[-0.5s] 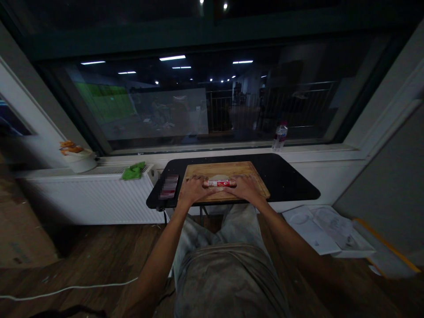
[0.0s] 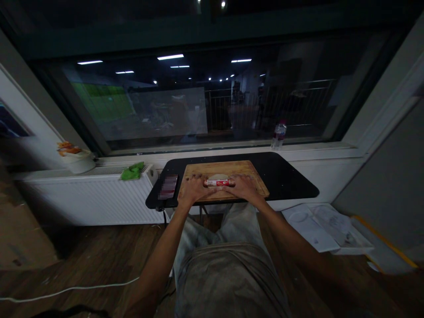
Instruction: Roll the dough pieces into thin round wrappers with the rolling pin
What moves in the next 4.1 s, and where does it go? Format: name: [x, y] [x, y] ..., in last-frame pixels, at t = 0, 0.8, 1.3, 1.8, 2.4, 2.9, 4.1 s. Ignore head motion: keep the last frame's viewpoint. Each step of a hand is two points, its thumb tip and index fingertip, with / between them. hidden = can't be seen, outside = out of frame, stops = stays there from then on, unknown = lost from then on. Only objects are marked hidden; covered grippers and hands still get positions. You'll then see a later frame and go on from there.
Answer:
left hand: [218, 187]/[208, 180] [218, 187]/[207, 180] [216, 186]/[209, 179] [209, 180]/[211, 179] [208, 185]/[210, 183] [208, 192]/[209, 187] [212, 181]/[208, 175]
right hand: [221, 186]/[229, 180] [221, 187]/[229, 180] [222, 187]/[227, 178] [228, 180]/[225, 177] [229, 187]/[225, 179] [232, 190]/[226, 183] [224, 170]/[225, 171]

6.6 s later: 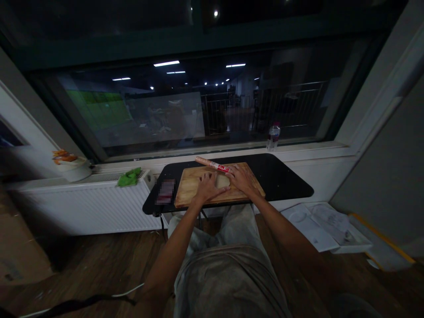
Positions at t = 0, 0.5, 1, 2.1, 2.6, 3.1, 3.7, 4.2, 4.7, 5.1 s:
left hand: [227, 187]/[217, 172] [226, 187]/[220, 173] [224, 189]/[219, 174] [230, 189]/[224, 173] [228, 187]/[226, 175] [230, 188]/[229, 177] [229, 188]/[229, 176] [229, 188]/[229, 178] stops

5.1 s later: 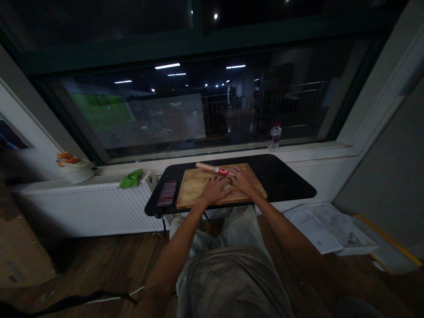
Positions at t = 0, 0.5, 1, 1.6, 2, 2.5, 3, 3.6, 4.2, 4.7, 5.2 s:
left hand: [231, 189]/[230, 181] [229, 187]/[229, 180] [226, 192]/[218, 178] [219, 193]/[215, 179] [216, 194]/[212, 180] [215, 192]/[211, 179] [214, 192]/[213, 180] [213, 191]/[211, 181] [211, 188]/[211, 179] [212, 190]/[212, 177] [210, 184]/[213, 179]

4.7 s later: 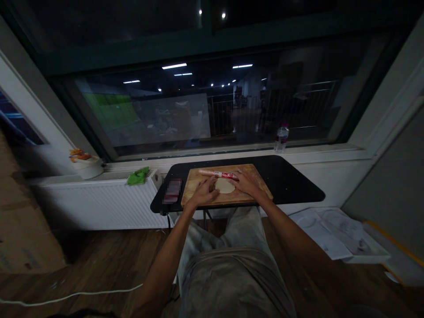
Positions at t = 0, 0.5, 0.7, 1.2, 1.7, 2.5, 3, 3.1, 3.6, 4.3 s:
left hand: [217, 190]/[217, 177] [215, 184]/[217, 179] [215, 183]/[218, 180] [216, 183]/[217, 182] [216, 183]/[218, 180] [209, 186]/[215, 187] [210, 185]/[216, 188] [211, 185]/[216, 188] [208, 180]/[212, 171] [216, 182]/[214, 186]

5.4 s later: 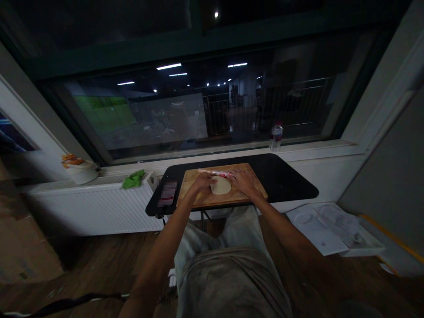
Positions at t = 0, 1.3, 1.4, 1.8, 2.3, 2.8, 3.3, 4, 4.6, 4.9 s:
left hand: [217, 181]/[214, 182] [211, 176]/[213, 173] [211, 177]/[213, 173] [212, 173]/[214, 173] [213, 162]/[212, 173] [214, 177]/[214, 176] [216, 175]/[216, 177] [220, 180]/[220, 181] stops
right hand: [227, 175]/[227, 174] [217, 173]/[212, 170] [217, 173]/[212, 170] [218, 172]/[215, 173] [213, 173]/[212, 175] [216, 173]/[214, 172] [216, 173]/[216, 177] [219, 177]/[221, 180] [217, 179]/[217, 180] [216, 180]/[217, 183]

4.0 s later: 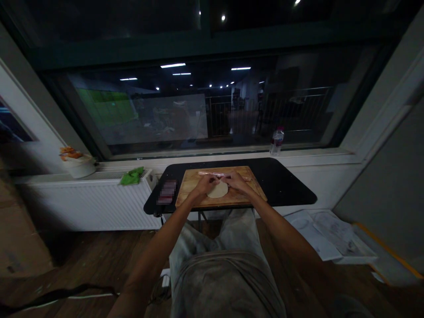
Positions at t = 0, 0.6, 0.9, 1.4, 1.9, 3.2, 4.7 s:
flat round dough wrapper: [217, 189] [217, 191] [217, 192] [216, 190] [214, 190] [215, 200] [215, 200]
left hand: [220, 181]/[219, 182] [221, 182]/[219, 184] [220, 182]/[218, 184] [217, 181]/[216, 182] [204, 176]/[203, 178] [203, 172]/[203, 166] [203, 181]/[204, 172]

